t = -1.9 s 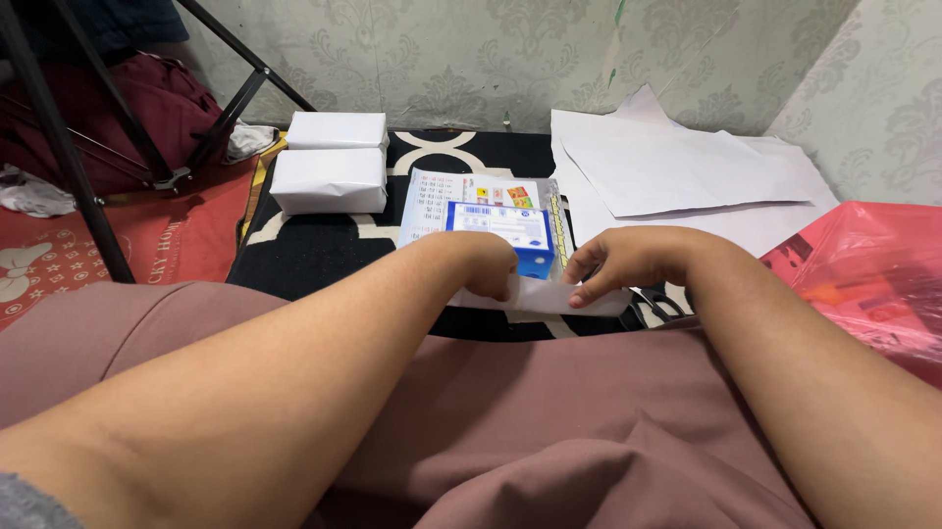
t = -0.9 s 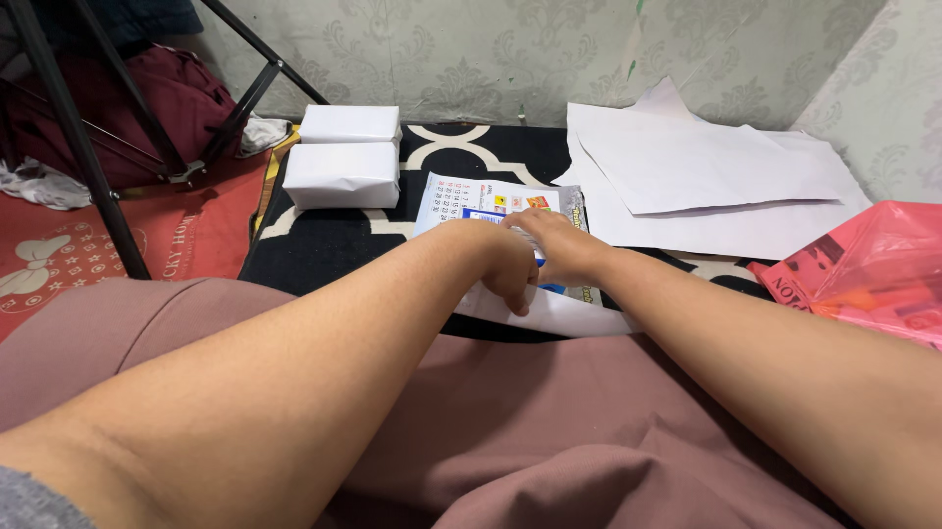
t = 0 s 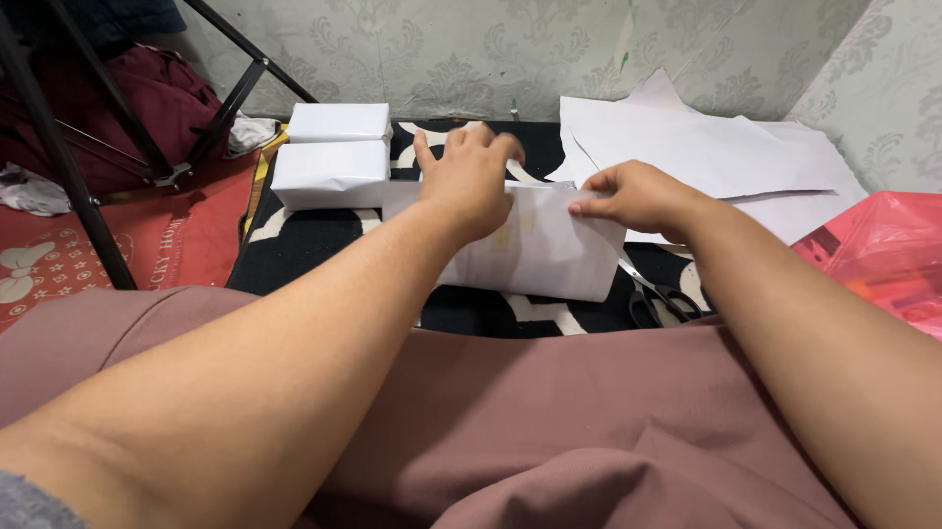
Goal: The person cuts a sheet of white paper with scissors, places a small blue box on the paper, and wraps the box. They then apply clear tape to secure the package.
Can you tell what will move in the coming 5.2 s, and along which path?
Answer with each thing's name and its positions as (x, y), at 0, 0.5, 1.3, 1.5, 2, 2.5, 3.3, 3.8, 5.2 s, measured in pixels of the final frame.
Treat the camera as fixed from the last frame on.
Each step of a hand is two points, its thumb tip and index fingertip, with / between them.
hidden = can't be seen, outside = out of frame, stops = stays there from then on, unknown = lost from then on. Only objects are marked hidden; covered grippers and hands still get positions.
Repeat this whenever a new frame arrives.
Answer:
white-backed calendar sheet: (508, 242) (500, 237) (497, 236) (502, 241) (499, 254) (501, 258) (500, 231) (494, 232) (481, 232)
left hand: (503, 200)/(515, 169) (513, 293)/(531, 224) (512, 264)/(519, 202) (529, 256)/(520, 158) (508, 322)/(505, 288) (507, 322)/(507, 291) (515, 281)/(523, 216) (501, 279)/(506, 222) (444, 210)/(383, 177)
right hand: (570, 212)/(574, 211) (552, 205)/(564, 193) (516, 200)/(520, 201) (530, 178)/(540, 198) (519, 275)/(500, 217) (520, 265)/(500, 207) (530, 203)/(532, 193) (522, 208)/(523, 203) (499, 217)/(492, 200)

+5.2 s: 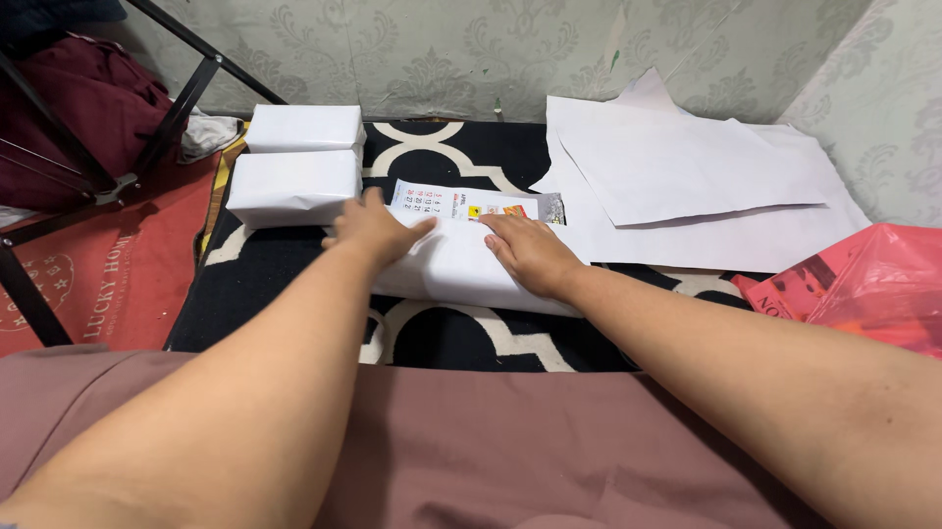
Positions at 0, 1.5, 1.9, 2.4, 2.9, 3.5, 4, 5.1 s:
white-backed calendar sheet: (471, 253) (467, 253) (463, 249) (484, 268) (488, 314) stops
roll of clear tape: (344, 338) (344, 338) (378, 311) (428, 271) (491, 222) (507, 251) (508, 261) (498, 297)
left hand: (432, 229)/(369, 194) (482, 258)/(462, 221) (378, 253)/(360, 235) (351, 351)/(337, 333) (502, 189)/(465, 136) (514, 285)/(522, 187) (508, 294)/(518, 190) (536, 243)/(521, 235)
right hand: (489, 238)/(482, 219) (487, 243)/(482, 220) (487, 243)/(485, 219) (460, 316)/(450, 272) (535, 192)/(496, 194) (527, 204)/(521, 202) (527, 217)/(520, 222) (545, 202)/(544, 210)

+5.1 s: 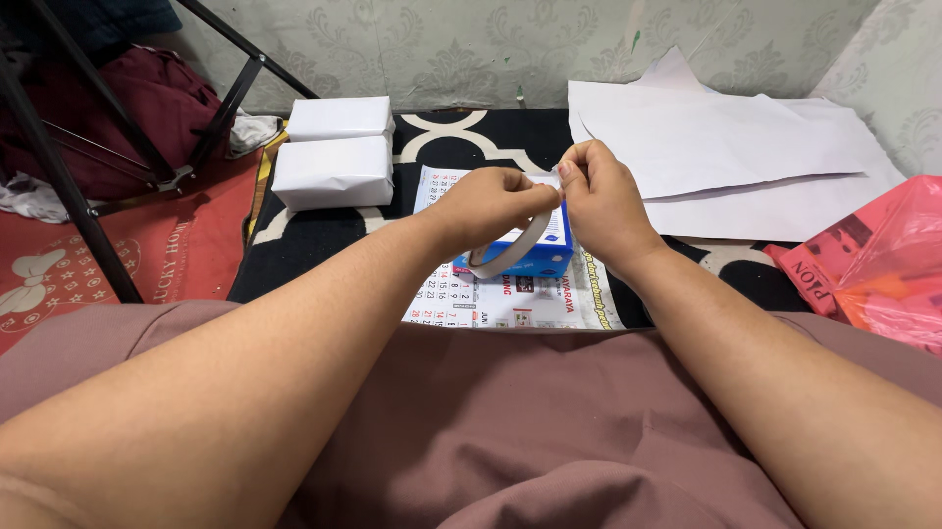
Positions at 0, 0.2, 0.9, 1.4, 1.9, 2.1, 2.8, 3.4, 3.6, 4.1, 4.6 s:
roll of clear tape: (511, 240) (512, 241) (511, 238) (497, 218) (497, 225) (501, 236) (508, 248) (510, 246) stops
black-handled scissors: (657, 281) (657, 281) (657, 281) (658, 273) (706, 228) (639, 219) (607, 233) (609, 229) (608, 229) (588, 218) (578, 222)
left hand: (553, 202)/(538, 200) (553, 198)/(552, 187) (536, 175)/(544, 185) (510, 155)/(527, 157) (518, 164)/(535, 165) (528, 176)/(541, 177) (543, 190)/(547, 195) (542, 185)/(554, 186) (546, 185)/(557, 191) (542, 179)/(566, 176) (539, 188)/(563, 180)
right hand: (562, 164)/(561, 173) (562, 167)/(562, 178) (634, 235)/(670, 251) (658, 287)/(688, 293) (687, 243)/(712, 263) (640, 230)/(639, 249) (609, 257)/(603, 261) (614, 246)/(609, 257) (612, 243)/(603, 258) (600, 228)/(578, 251) (579, 236)/(573, 253)

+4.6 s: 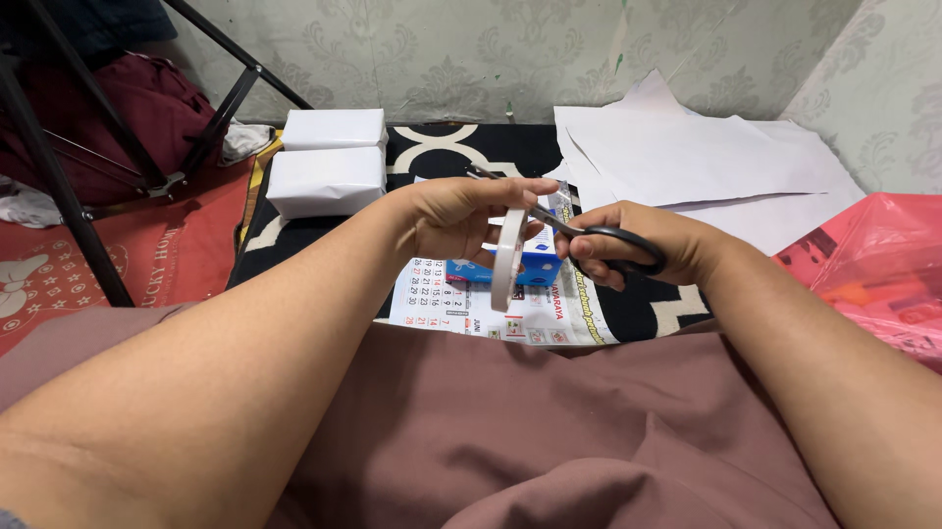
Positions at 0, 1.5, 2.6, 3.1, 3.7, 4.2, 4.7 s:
roll of clear tape: (508, 259) hidden (508, 175) (506, 204) (493, 193) stops
black-handled scissors: (568, 231) hidden (521, 318) stops
small piece of clear tape: hidden (334, 65) (467, 68) (494, 104) (465, 105) (457, 99) (461, 94)
left hand: (531, 198)/(552, 191) (383, 92)/(322, 65) (488, 159)/(459, 67) (489, 189)/(485, 104) (473, 177)/(448, 109) (467, 176)/(443, 100) (473, 170)/(444, 91)
right hand: (569, 245)/(563, 262) (454, 315)/(473, 305) (566, 119)/(539, 127) (548, 151)/(515, 144) (539, 150)/(527, 148) (523, 171)/(504, 145) (517, 163)/(513, 150)

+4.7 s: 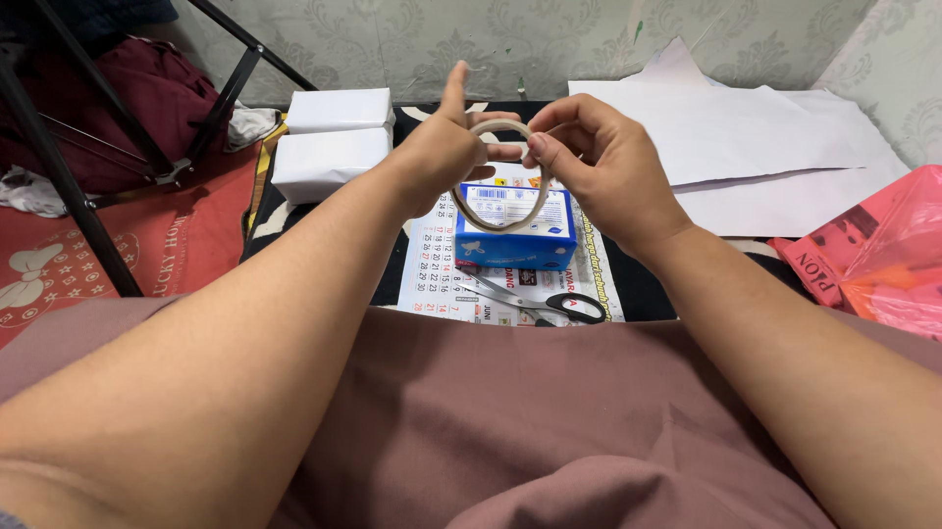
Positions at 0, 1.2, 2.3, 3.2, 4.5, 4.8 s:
roll of clear tape: (499, 175) (553, 182) (538, 169) (531, 163) (506, 163) (502, 166)
small piece of clear tape: (473, 68) (495, 80) (484, 81) (477, 80) (457, 76) (460, 72)
left hand: (486, 150)/(454, 65) (529, 137)/(475, 86) (515, 120)/(467, 89) (508, 116)/(461, 85) (492, 114)/(444, 80) (494, 115)/(443, 74)
right hand: (532, 139)/(528, 126) (561, 129)/(536, 128) (559, 123)/(579, 129) (568, 107)/(568, 121) (561, 129)/(559, 127) (558, 139)/(546, 140)

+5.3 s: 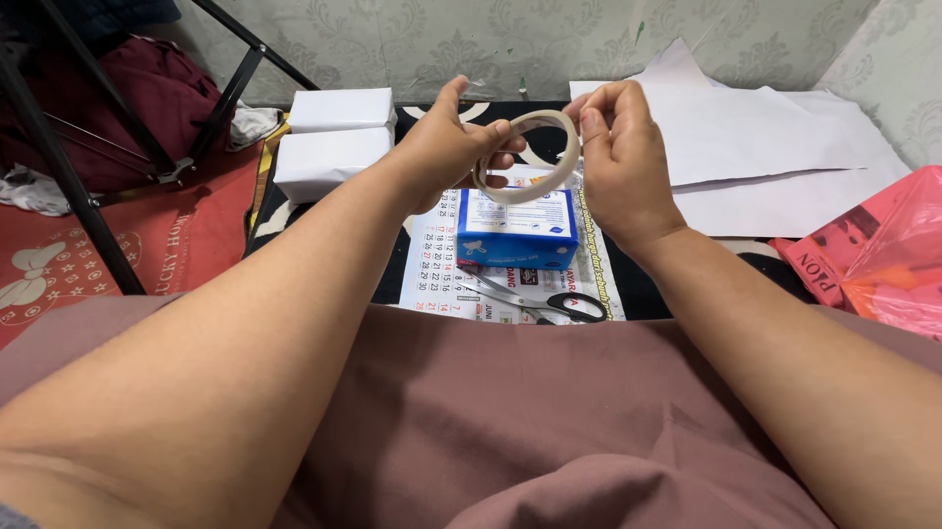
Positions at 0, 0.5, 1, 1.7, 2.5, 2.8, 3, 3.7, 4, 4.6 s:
roll of clear tape: (525, 157) (527, 214) (531, 227) (546, 235) (540, 208) (556, 214) (551, 219) (530, 152) (532, 142) (524, 162)
black-handled scissors: (537, 304) (537, 304) (537, 304) (537, 304) (537, 304) (537, 304) (537, 304) (527, 311) (535, 301) (574, 135)
small piece of clear tape: (473, 79) (521, 82) (520, 75) (537, 98) (545, 99) (538, 100) (533, 99) (466, 60) (460, 54) hidden
left hand: (503, 126)/(453, 85) (534, 181)/(508, 77) (533, 189)/(511, 69) (529, 192)/(525, 87) (569, 181)/(533, 90) (554, 184)/(521, 94) (553, 180)/(512, 96) (512, 120)/(453, 69) (508, 109)/(448, 62) (509, 104)/(510, 108)
right hand: (587, 107)/(583, 111) (552, 146)/(550, 150) (557, 147)/(554, 154) (569, 147)/(566, 151) (569, 138)/(566, 148) (566, 137)/(565, 149) (585, 130)/(582, 143) (571, 333)/(564, 282) (585, 323)/(545, 290) (542, 195)/(560, 150)

